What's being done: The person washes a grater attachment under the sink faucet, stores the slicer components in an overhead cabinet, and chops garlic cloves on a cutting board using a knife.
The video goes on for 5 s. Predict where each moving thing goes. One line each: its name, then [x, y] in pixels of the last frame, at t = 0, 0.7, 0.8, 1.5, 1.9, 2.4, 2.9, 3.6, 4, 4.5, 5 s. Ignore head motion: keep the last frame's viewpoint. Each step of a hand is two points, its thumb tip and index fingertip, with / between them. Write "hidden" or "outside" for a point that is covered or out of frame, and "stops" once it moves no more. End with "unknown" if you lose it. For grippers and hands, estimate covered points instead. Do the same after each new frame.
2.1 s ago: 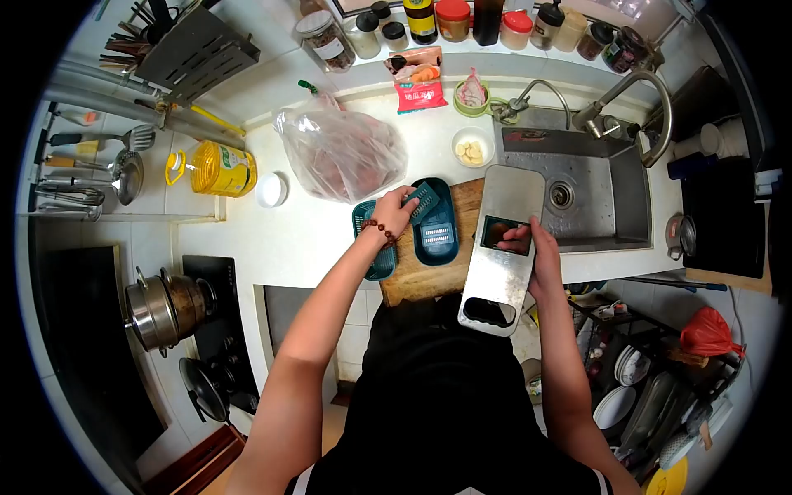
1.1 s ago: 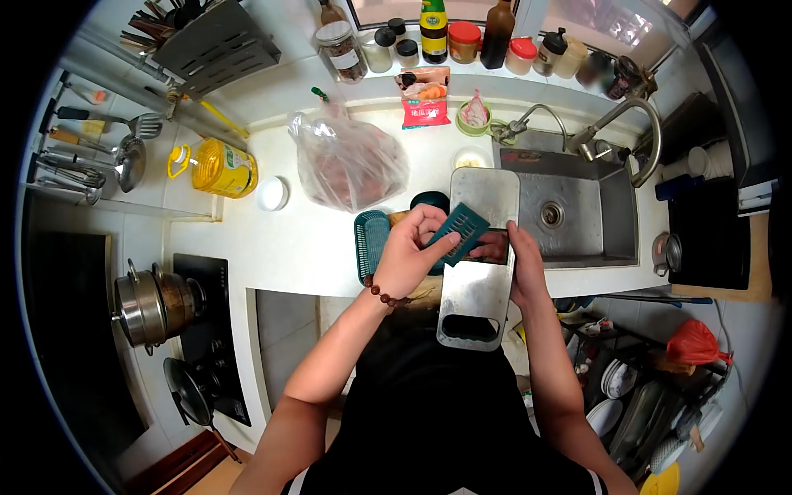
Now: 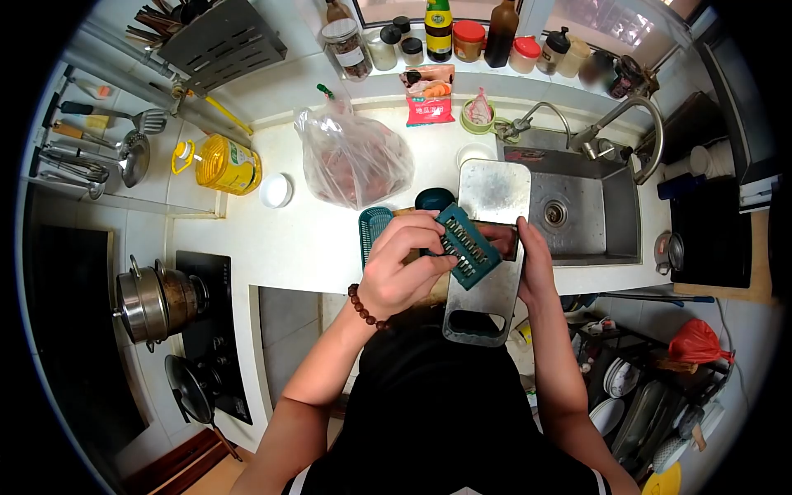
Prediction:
teal grater blade insert: [468, 246] [463, 255] [464, 253] [450, 249] [472, 242] [425, 245] [433, 257] [426, 244] [412, 231] [413, 230] [463, 216]
stainless steel mandoline slicer frame: [490, 257] [485, 245] [486, 244] [485, 251] [478, 271] [526, 252] [479, 245] [459, 219] [456, 215] [456, 212] [462, 231]
left hand: [451, 258]/[445, 261] [448, 244]/[437, 232] [449, 244]/[437, 234] [452, 241]/[449, 209] [475, 235]/[478, 209] [418, 227]/[422, 217] [432, 246]/[435, 226] [429, 255]/[429, 204] [409, 253]/[428, 206] [409, 260]/[430, 204] [457, 225]/[474, 198]
right hand: [521, 217]/[493, 217] [523, 221]/[495, 217] [524, 222]/[496, 216] [524, 221]/[499, 217] [519, 220]/[495, 226] [551, 224]/[537, 225] [492, 214]/[484, 221] [461, 221]/[466, 208] [462, 220]/[466, 207] [460, 225]/[482, 203] [464, 230]/[473, 227]

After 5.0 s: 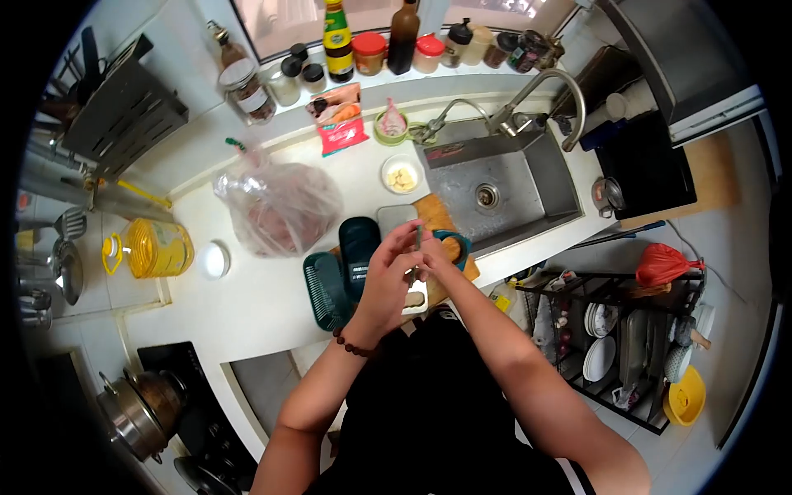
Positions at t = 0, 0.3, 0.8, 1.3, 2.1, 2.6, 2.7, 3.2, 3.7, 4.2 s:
teal grater blade insert: [417, 245] [478, 200] [526, 167] [532, 164] [536, 167] [535, 147] [533, 148] [530, 148] [530, 153] [527, 154]
left hand: [415, 256]/[422, 223] [484, 205]/[480, 183] [535, 166]/[522, 154] [540, 161]/[527, 149] [527, 148]/[525, 151] [530, 137]/[528, 140] [528, 138]/[527, 142] [522, 141]/[523, 144] [516, 141]/[520, 146] [514, 141]/[515, 147]
right hand: [409, 246]/[416, 240] [504, 196]/[509, 183] [525, 136]/[524, 119] [530, 141]/[529, 129] [537, 157]/[533, 160] [539, 150]/[536, 150] [538, 151]/[535, 150] [538, 155]/[533, 151] [538, 155]/[536, 156] [538, 157]/[535, 159]

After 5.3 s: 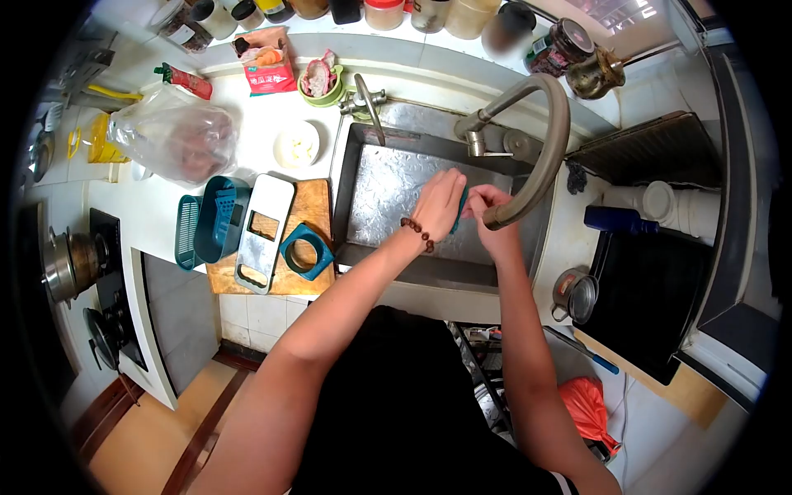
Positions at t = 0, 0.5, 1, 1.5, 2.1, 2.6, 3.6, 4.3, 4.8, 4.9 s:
teal grater blade insert: [460, 208] [461, 228] [455, 224] [460, 220] [454, 198] [470, 207] [472, 216] [464, 224] [471, 227] [475, 227]
left hand: [461, 178]/[455, 187] [470, 202]/[464, 212] [462, 192]/[456, 204] [462, 187]/[459, 198] [449, 170]/[457, 184] [475, 204]/[473, 184] [461, 202]/[462, 198] [462, 221]/[462, 211] [466, 224]/[464, 213] [471, 225]/[468, 213]
right hand: [467, 194]/[466, 197] [476, 211]/[475, 211] [469, 210]/[467, 215] [468, 207]/[467, 207] [457, 215]/[456, 213] [492, 208]/[490, 204] [499, 208]/[483, 203] [473, 213]/[477, 209] [476, 217]/[477, 211] [483, 212]/[485, 208]

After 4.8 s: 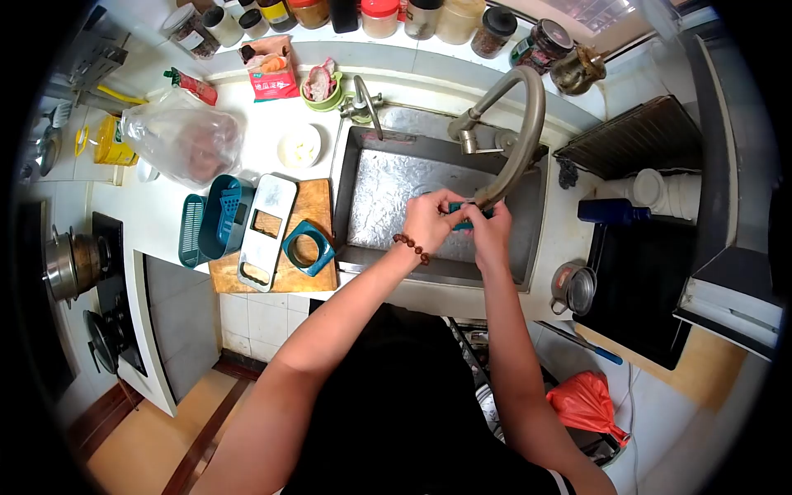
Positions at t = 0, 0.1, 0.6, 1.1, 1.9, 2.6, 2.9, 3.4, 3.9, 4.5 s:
teal grater blade insert: [465, 215] [469, 215] [466, 209] [453, 198] [458, 205] [461, 201] [466, 201] [502, 212] [479, 214] [461, 193]
left hand: [460, 212]/[458, 202] [465, 212]/[462, 202] [464, 202]/[465, 194] [459, 203]/[460, 196] [462, 206]/[458, 202] [471, 205]/[469, 184] [475, 213]/[479, 182] [465, 212]/[473, 175] [453, 195]/[456, 170] [449, 193]/[452, 185]
right hand: [470, 205]/[471, 200] [476, 201]/[477, 197] [487, 194]/[474, 195] [468, 197]/[469, 191] [475, 200]/[479, 189] [477, 194]/[483, 190] [494, 192]/[485, 192] [526, 203]/[513, 201] [501, 197]/[491, 194] [463, 208]/[478, 175]

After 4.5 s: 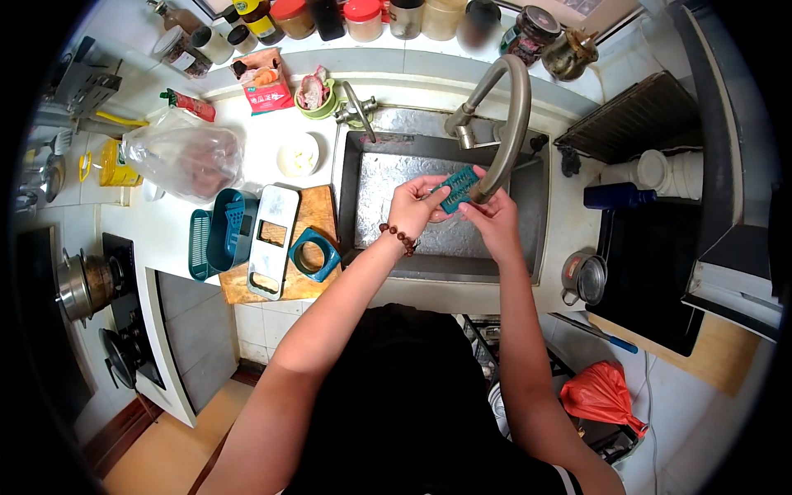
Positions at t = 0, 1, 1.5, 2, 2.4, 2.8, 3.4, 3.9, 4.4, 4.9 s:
teal grater blade insert: [458, 189] [462, 181] [455, 174] [457, 178] [456, 191] [459, 191] [463, 201] [460, 197] [452, 198] [453, 198]
left hand: [447, 190]/[449, 182] [453, 192]/[447, 183] [445, 186]/[438, 180] [446, 190]/[439, 187] [450, 191]/[458, 190] [452, 190]/[461, 187] [457, 194]/[469, 188] [449, 194]/[459, 189] [441, 193]/[448, 185] [441, 193]/[452, 183]
right hand: [461, 204]/[474, 169] [463, 195]/[469, 180] [459, 200]/[469, 172] [459, 199]/[467, 179] [459, 203]/[472, 170] [457, 206]/[471, 166] [464, 208]/[468, 193] stops

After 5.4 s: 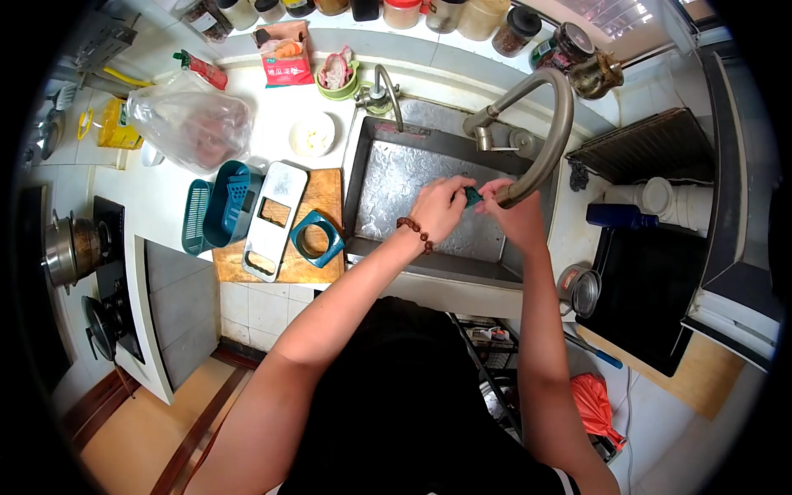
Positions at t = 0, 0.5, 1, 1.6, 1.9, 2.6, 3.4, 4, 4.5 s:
left hand: [459, 191]/[469, 180] [458, 184]/[466, 171] [464, 191]/[471, 172] [470, 189]/[476, 177] [476, 191]/[481, 178] [464, 190]/[465, 180] [475, 190]/[477, 180] [471, 189]/[475, 179] [458, 183]/[458, 171]
right hand: [484, 195]/[482, 193] [490, 193]/[486, 190] [483, 196]/[483, 189] [489, 199]/[487, 196] [485, 206]/[490, 190] [479, 201]/[483, 178] stops

